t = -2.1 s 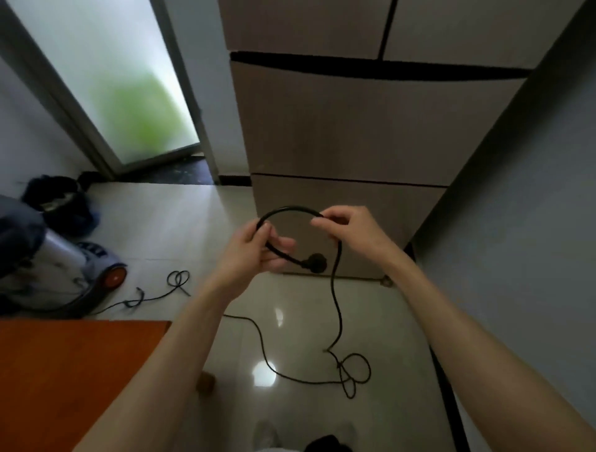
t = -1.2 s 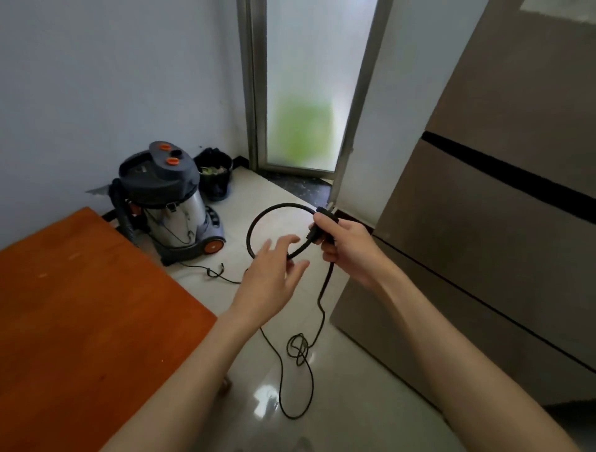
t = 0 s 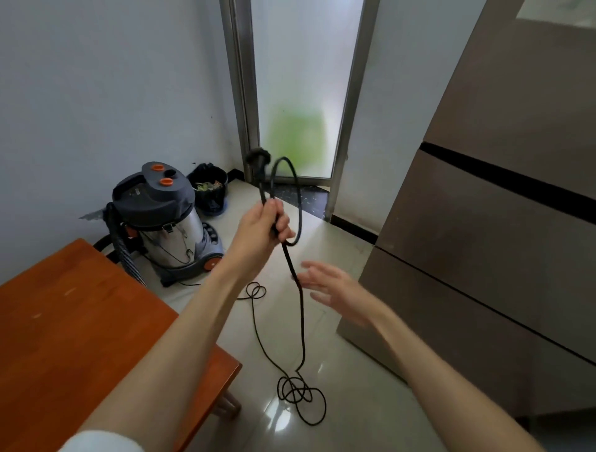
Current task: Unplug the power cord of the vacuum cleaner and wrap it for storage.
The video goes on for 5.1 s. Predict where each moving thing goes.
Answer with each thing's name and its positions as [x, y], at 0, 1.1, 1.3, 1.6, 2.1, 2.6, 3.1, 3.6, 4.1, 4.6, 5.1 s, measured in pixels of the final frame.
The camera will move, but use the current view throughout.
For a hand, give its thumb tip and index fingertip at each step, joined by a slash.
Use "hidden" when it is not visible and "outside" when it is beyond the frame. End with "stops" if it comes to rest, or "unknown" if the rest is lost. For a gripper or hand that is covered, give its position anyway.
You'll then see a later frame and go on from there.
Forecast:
black vacuum power cord: [293, 272] [255, 281] [284, 288] [298, 283] [272, 246] [219, 242] [284, 299] [253, 307] [222, 279] [260, 225] [246, 167]
left hand: [274, 200]/[284, 212] [223, 190]/[231, 206] [266, 255]/[275, 268] [294, 262]/[309, 273] [233, 163]/[249, 177] [145, 172]/[165, 179] [268, 258]/[277, 269] [237, 227]/[247, 236] [203, 220]/[210, 225] [246, 199]/[257, 200] [206, 131]/[220, 131]
right hand: [304, 271]/[298, 265] [338, 281]/[347, 286] [326, 259]/[321, 250] [307, 231]/[309, 232] [275, 294]/[273, 312] [362, 286]/[358, 321] [317, 257]/[304, 250] [312, 270]/[303, 275] [259, 251]/[256, 259] [264, 203]/[265, 202] [269, 196]/[275, 199]

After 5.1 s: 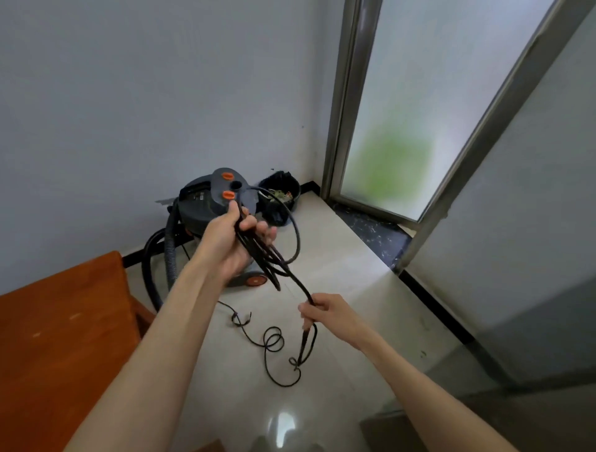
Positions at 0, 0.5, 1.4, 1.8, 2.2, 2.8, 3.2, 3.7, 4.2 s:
black vacuum power cord: [275, 263] [214, 221] [251, 278] [261, 271] [257, 258] [246, 263] [236, 260] [266, 269] [255, 229]
left hand: [235, 203]/[248, 213] [144, 141]/[157, 156] [242, 219]/[248, 231] [260, 221]/[273, 227] [256, 204]/[262, 219] [242, 206]/[240, 229] [236, 215]/[233, 231] [257, 209]/[281, 200] [236, 160]/[248, 153]
right hand: [298, 305]/[302, 315] [319, 280]/[340, 299] [334, 226]/[322, 229] [289, 226]/[285, 237] [275, 234]/[273, 238] [304, 208]/[306, 206] [313, 226]/[319, 227] [297, 228]/[295, 230] [250, 307]/[242, 296]

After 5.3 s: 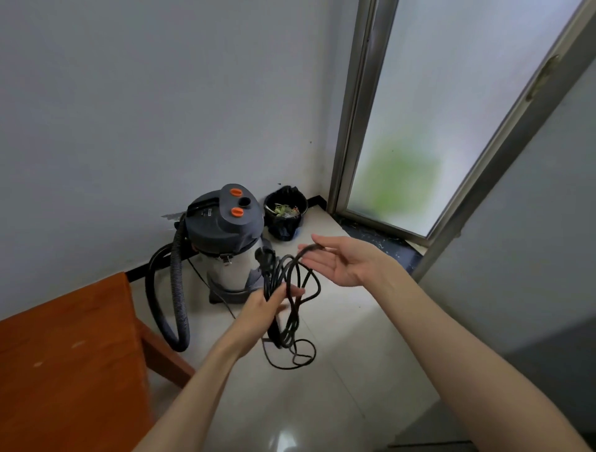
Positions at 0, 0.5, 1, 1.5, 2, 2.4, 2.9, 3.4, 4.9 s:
black vacuum power cord: [284, 298] [268, 278] [241, 239] [265, 302] [270, 297] [270, 250] [233, 254] [217, 253] [243, 271]
left hand: [287, 283]/[303, 293] [251, 215]/[265, 231] [193, 120]/[216, 161] [268, 254]/[286, 275] [279, 256]/[275, 277] [258, 193]/[260, 220] [198, 197]/[213, 220] [175, 200]/[189, 220] [237, 236]/[221, 263]
right hand: [308, 241]/[304, 252] [312, 285]/[308, 286] [322, 301]/[333, 324] [314, 250]/[316, 247] [321, 227]/[314, 236] [304, 271]/[316, 267] [342, 264]/[334, 266] [340, 291]/[332, 282] [296, 267]/[300, 281]

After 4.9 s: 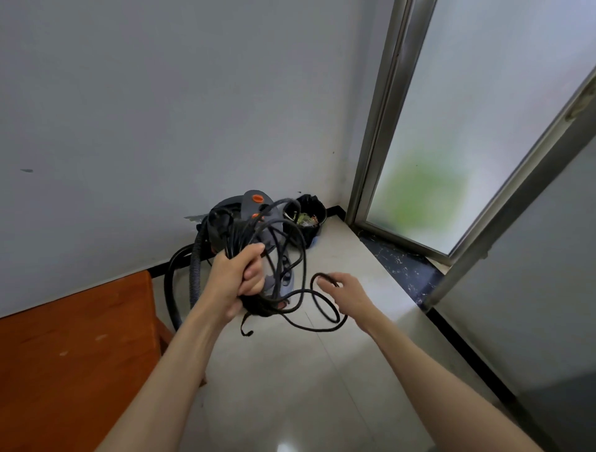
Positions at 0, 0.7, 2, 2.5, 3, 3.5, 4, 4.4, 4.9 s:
black vacuum power cord: [265, 280] [246, 257] [266, 321] [259, 302] [210, 274] [196, 218] [222, 204] [213, 174] [219, 158]
left hand: [263, 244]/[247, 272] [238, 205]/[226, 228] [254, 275]/[261, 290] [256, 246]/[263, 258] [209, 223]/[213, 235] [200, 193]/[202, 209] [226, 193]/[229, 204] [209, 161]/[210, 168] [215, 147]/[222, 146]
right hand: [317, 279]/[320, 293] [314, 327]/[316, 336] [296, 304]/[295, 313] [295, 346]/[313, 353] [302, 303]/[301, 308] [271, 238]/[275, 244] [239, 177]/[237, 180] [231, 183]/[228, 186] [221, 175]/[222, 172]

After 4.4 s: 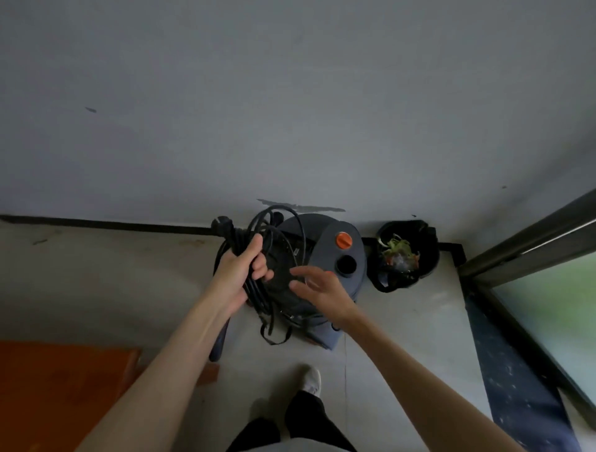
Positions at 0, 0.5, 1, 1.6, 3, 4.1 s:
black vacuum power cord: [259, 270] [291, 221] [294, 219] [326, 278] [320, 294] [345, 276]
left hand: [265, 236]/[259, 256] [294, 194]/[305, 198] [250, 224]/[258, 229] [259, 285]/[253, 278] [267, 307]/[260, 315] [328, 250]/[332, 248]
right hand: [288, 284]/[287, 274] [280, 256]/[286, 248] [301, 215]/[305, 221] [325, 256]/[333, 262] [323, 278]/[330, 287] [352, 266]/[343, 269]

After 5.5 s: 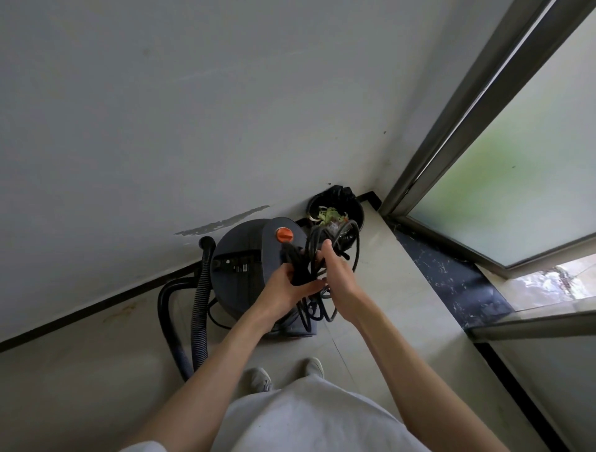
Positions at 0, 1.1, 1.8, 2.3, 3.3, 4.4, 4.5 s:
black vacuum power cord: [315, 270] [305, 286] [305, 288] [299, 279] [300, 287] [284, 287] [282, 288]
left hand: [327, 277]/[321, 264] [302, 281]/[304, 274] [308, 279]/[309, 280] [299, 266]/[302, 268] [302, 291]/[314, 284] [271, 273]/[277, 267] [272, 275]/[274, 260]
right hand: [325, 240]/[298, 252] [313, 259]/[312, 259] [317, 252]/[311, 256] [321, 258]/[325, 263] [311, 265]/[310, 263] [289, 258]/[287, 272] [287, 259]/[286, 275]

